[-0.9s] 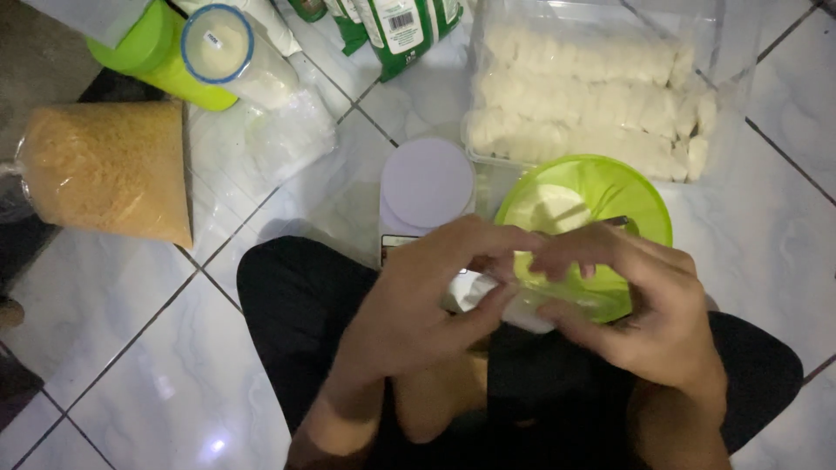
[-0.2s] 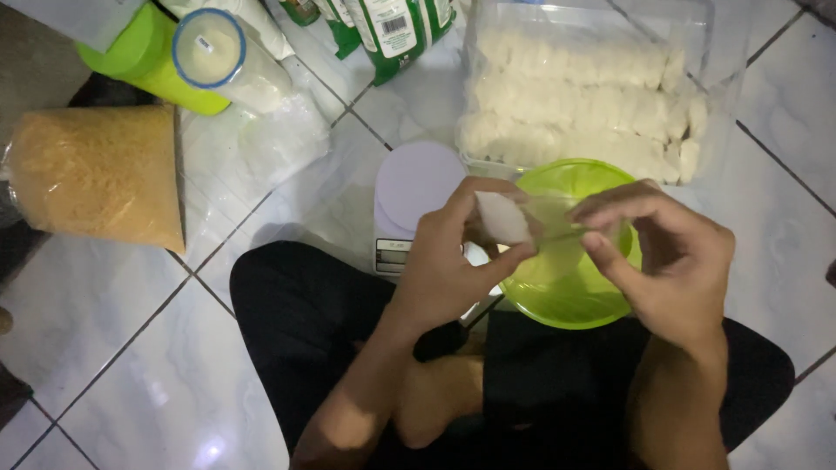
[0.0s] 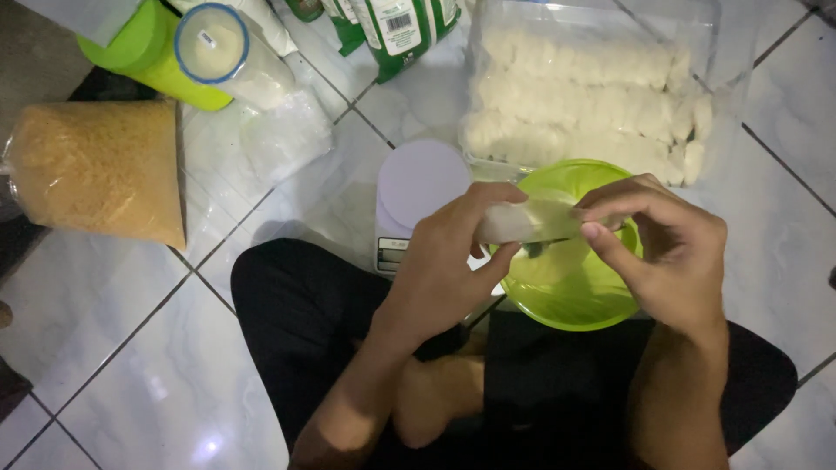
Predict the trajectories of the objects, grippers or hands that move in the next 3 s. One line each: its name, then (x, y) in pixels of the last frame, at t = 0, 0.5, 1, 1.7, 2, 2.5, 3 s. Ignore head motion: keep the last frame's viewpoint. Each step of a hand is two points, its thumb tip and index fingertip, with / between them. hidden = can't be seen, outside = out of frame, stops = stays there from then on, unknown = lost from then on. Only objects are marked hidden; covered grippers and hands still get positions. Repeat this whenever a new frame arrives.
small clear plastic bag of white powder: (526, 221) (522, 219) (520, 221) (521, 221) (526, 222) (530, 224) (579, 246)
left hand: (511, 251)/(522, 203) (500, 247)/(516, 199) (496, 244)/(514, 194) (499, 238)/(514, 196) (507, 239)/(516, 197) (515, 237)/(515, 197) (558, 262)/(567, 224)
right hand: (579, 225)/(585, 223) (568, 221)/(570, 217) (565, 225)/(570, 225) (561, 227)/(570, 226) (566, 228)/(574, 229) (571, 228)/(584, 229) (585, 244)/(602, 260)

